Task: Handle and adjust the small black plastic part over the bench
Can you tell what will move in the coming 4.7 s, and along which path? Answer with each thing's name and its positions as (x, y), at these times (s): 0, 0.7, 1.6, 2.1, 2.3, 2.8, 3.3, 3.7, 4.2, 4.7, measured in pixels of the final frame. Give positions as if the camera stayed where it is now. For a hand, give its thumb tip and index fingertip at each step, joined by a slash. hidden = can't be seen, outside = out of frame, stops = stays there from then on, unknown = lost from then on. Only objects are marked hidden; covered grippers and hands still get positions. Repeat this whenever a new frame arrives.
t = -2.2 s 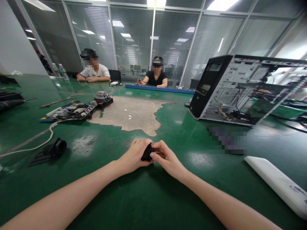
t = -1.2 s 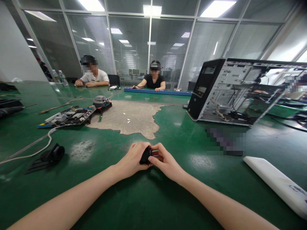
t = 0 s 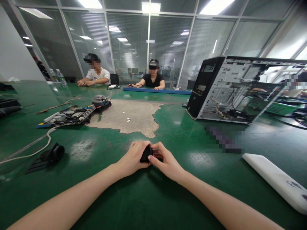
right hand: (150, 156)/(150, 151) (150, 154)/(150, 149) (151, 156)/(149, 148) (151, 156)/(149, 147) (151, 157)/(149, 150) (151, 157)/(149, 148) (149, 157)/(150, 149) (150, 157)/(149, 153) (149, 154)/(150, 151) (149, 150)/(150, 148)

